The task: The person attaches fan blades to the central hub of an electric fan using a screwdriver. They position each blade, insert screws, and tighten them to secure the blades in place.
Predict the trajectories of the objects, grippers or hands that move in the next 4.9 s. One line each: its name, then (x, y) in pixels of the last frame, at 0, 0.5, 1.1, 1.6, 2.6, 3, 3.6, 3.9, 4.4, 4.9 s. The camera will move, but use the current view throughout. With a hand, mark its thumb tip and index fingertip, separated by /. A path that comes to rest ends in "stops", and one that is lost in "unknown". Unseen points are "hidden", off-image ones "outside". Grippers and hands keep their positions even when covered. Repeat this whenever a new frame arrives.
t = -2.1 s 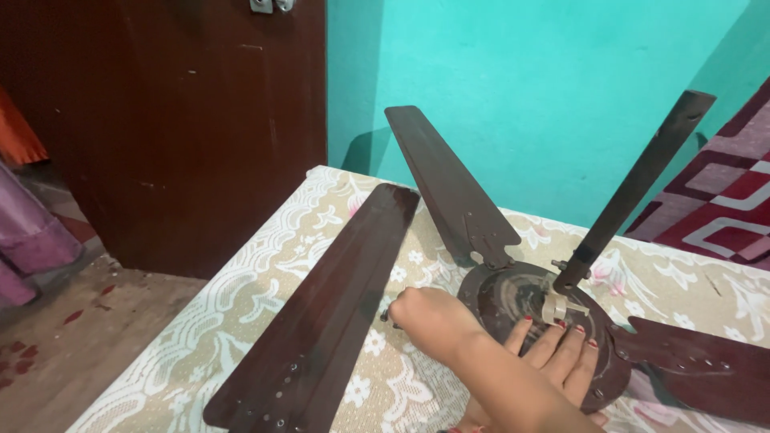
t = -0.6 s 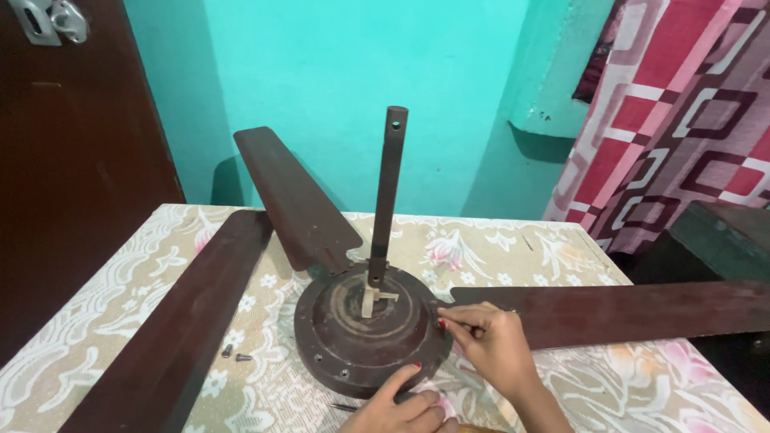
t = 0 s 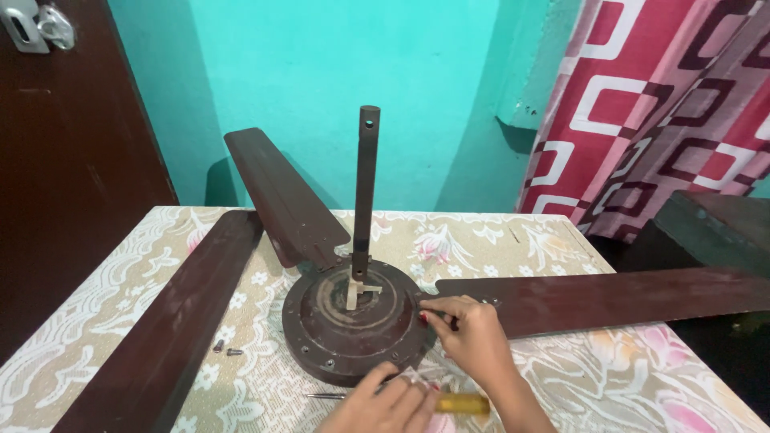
yellow-handled screwdriver: (436, 402) (396, 266) (431, 222) (437, 227) (443, 224) (441, 228) (442, 230) (437, 228) (439, 225) (443, 226)
left hand: (422, 415)/(431, 391) (390, 296)/(375, 244) (435, 229)/(427, 162) (437, 235)/(433, 166) (454, 229)/(449, 161) (457, 243)/(448, 162) (454, 240)/(443, 158) (449, 241)/(435, 155) (446, 243)/(441, 154) (454, 242)/(453, 154)

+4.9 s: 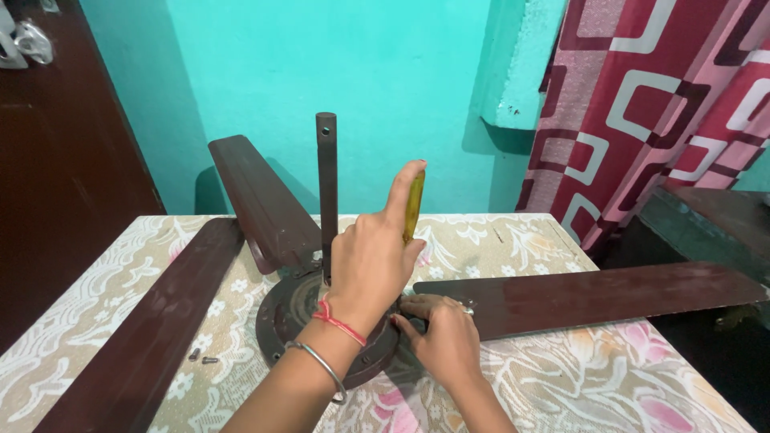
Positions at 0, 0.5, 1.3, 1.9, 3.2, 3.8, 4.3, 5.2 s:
left hand: (422, 246)/(415, 159) (426, 246)/(417, 161) (423, 243)/(413, 158) (426, 248)/(412, 159) (413, 247)/(408, 159) (408, 245)/(400, 153) (421, 248)/(417, 160) (411, 246)/(413, 156)

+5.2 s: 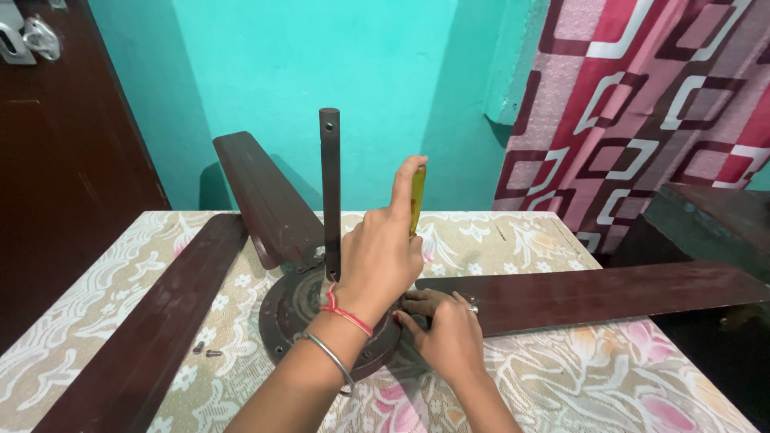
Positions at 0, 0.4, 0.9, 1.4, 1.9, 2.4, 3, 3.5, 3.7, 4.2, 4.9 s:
left hand: (415, 243)/(418, 152) (431, 244)/(427, 154) (428, 239)/(420, 155) (417, 242)/(420, 153) stops
right hand: (400, 315)/(403, 303) (399, 315)/(401, 303) (401, 314)/(404, 302) (402, 315)/(405, 303) (403, 314)/(407, 304) (402, 314)/(406, 303) (402, 314)/(405, 302) (401, 314)/(403, 302) (401, 313)/(402, 300) (404, 316)/(405, 304) (501, 303)/(587, 321)

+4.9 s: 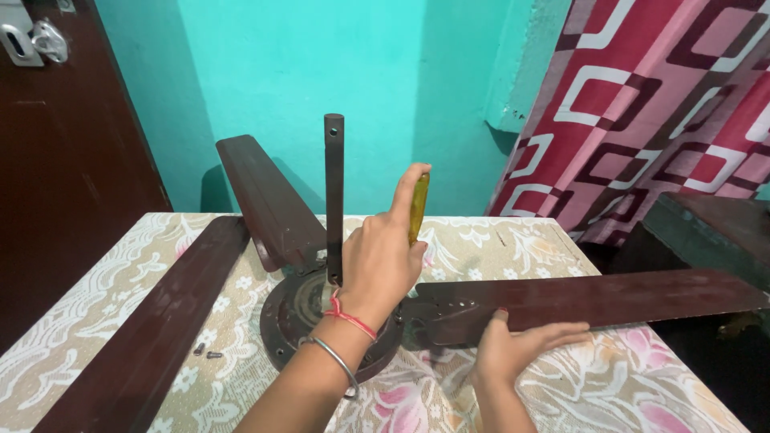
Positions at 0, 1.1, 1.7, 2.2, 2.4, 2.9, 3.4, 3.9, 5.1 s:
right hand: (502, 308)/(587, 327) (465, 305)/(470, 300) (463, 306)/(465, 301) (464, 308)/(467, 303) (464, 306)/(466, 301) (464, 309)/(466, 306) (462, 309)/(469, 304) (462, 308)/(466, 303) (465, 304)/(467, 298)

